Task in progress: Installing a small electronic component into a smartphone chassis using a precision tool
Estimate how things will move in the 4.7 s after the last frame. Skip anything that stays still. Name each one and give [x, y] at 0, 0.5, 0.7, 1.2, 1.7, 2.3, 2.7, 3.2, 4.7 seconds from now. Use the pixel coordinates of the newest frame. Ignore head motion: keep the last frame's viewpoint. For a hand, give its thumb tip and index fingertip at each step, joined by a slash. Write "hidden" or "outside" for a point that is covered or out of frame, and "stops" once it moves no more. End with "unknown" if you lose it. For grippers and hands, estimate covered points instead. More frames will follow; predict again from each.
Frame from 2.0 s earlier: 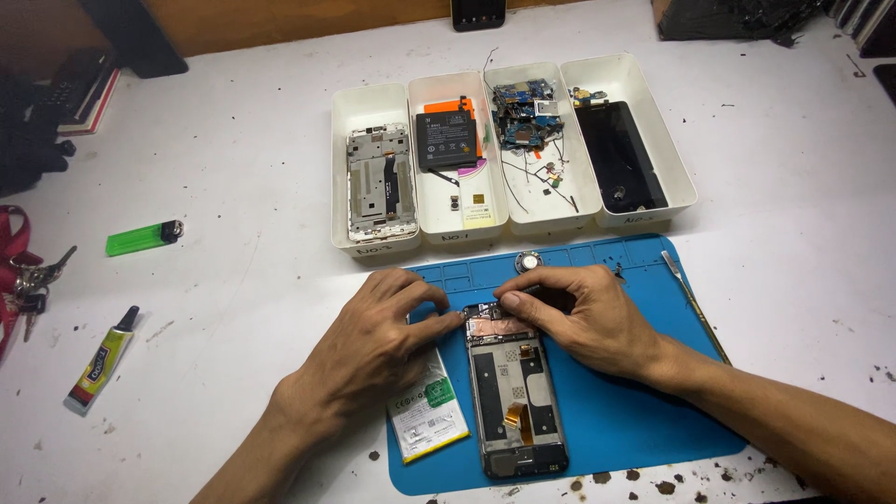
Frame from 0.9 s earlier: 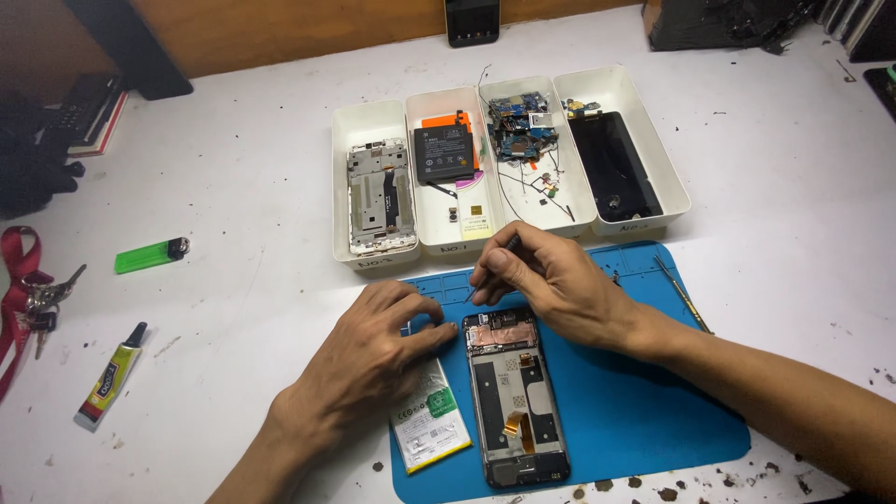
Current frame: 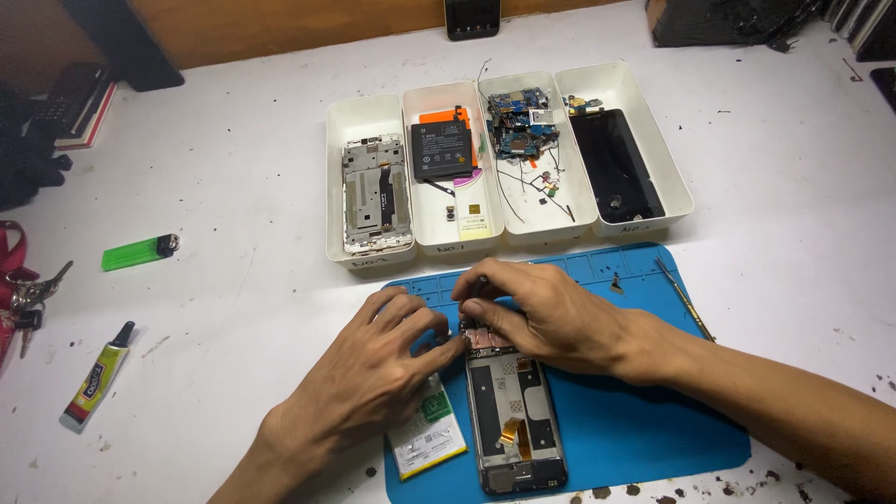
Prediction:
left hand: [430, 355]/[466, 339] [432, 367]/[473, 344] [425, 369]/[474, 345] [431, 368]/[473, 345] [429, 368]/[473, 344] [433, 369]/[468, 344] [406, 349]/[439, 327] [386, 305]/[414, 287] [385, 304]/[410, 291]
right hand: [466, 313]/[456, 296] [465, 316]/[459, 304] [463, 316]/[459, 306] [464, 315]/[459, 305] [466, 323]/[457, 309] [460, 329]/[447, 317] [461, 336]/[437, 301] [463, 318]/[438, 309] [466, 312]/[441, 307]

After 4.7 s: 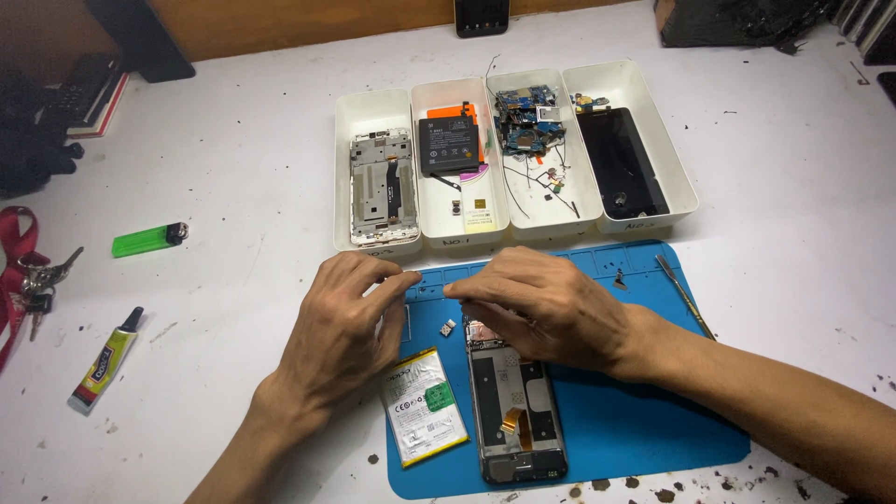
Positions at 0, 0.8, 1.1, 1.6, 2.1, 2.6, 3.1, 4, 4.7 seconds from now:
right hand: [471, 300]/[447, 295] [463, 312]/[454, 297] [469, 312]/[453, 297] [465, 316]/[453, 299] [463, 314]/[454, 298] [469, 311]/[451, 299] [464, 315]/[451, 300] stops

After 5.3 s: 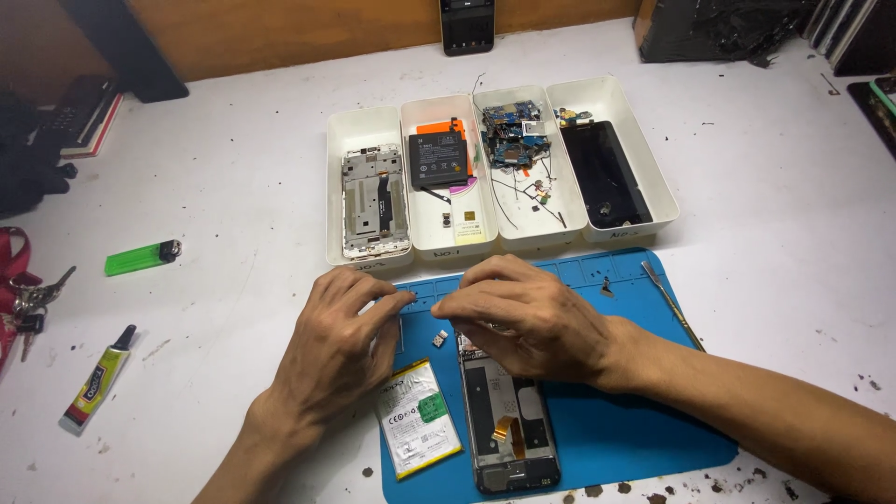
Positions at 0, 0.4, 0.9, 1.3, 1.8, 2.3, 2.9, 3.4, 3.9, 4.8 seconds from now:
thin black precision screwdriver: hidden hidden hidden hidden hidden hidden [471, 292] [536, 325] [590, 353] [590, 353]
left hand: [388, 316]/[410, 295] [392, 319]/[410, 294] [391, 317]/[410, 295] [390, 316]/[409, 294] [391, 315]/[409, 294] [390, 314]/[408, 294] [387, 314]/[408, 291] [468, 389]/[479, 343] [487, 404]/[490, 347] [480, 398]/[481, 346]
right hand: [454, 327]/[436, 311] [450, 328]/[439, 315] [452, 329]/[433, 313] [452, 330]/[435, 314] [450, 328]/[432, 310] [450, 328]/[434, 314] [485, 279]/[468, 256] [560, 376]/[527, 336] [553, 386]/[515, 334] [553, 388]/[514, 334]

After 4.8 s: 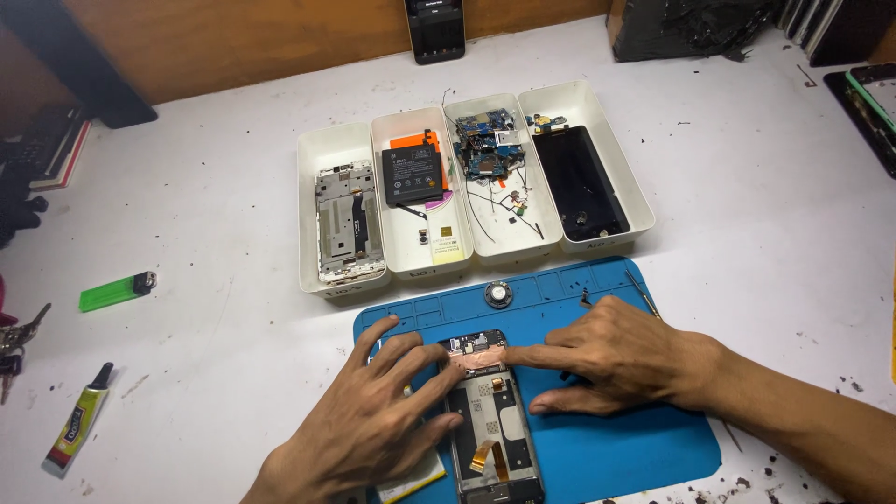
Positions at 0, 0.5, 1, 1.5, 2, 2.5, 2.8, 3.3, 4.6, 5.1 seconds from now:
left hand: [461, 423]/[461, 369] [462, 419]/[460, 367] [459, 416]/[461, 362] [452, 412]/[453, 358] [445, 407]/[448, 354] [438, 405]/[439, 357] [438, 412]/[444, 359] [447, 422]/[456, 364] [457, 430]/[463, 363] [459, 428]/[463, 364]

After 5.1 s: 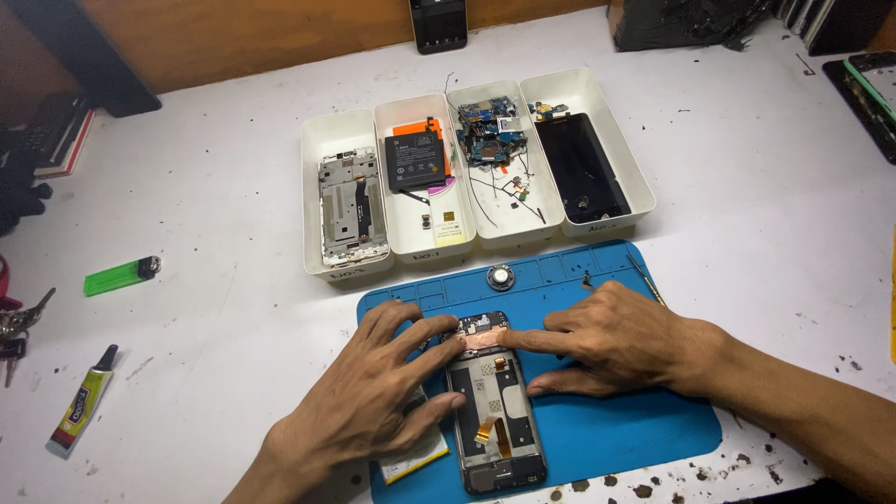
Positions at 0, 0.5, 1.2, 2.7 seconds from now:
left hand: [462, 403]/[465, 342] [458, 401]/[466, 341] [408, 340]/[406, 325] [432, 378]/[465, 340]
right hand: [535, 390]/[496, 336] [536, 386]/[496, 335] [528, 384]/[494, 316] [537, 386]/[496, 332]

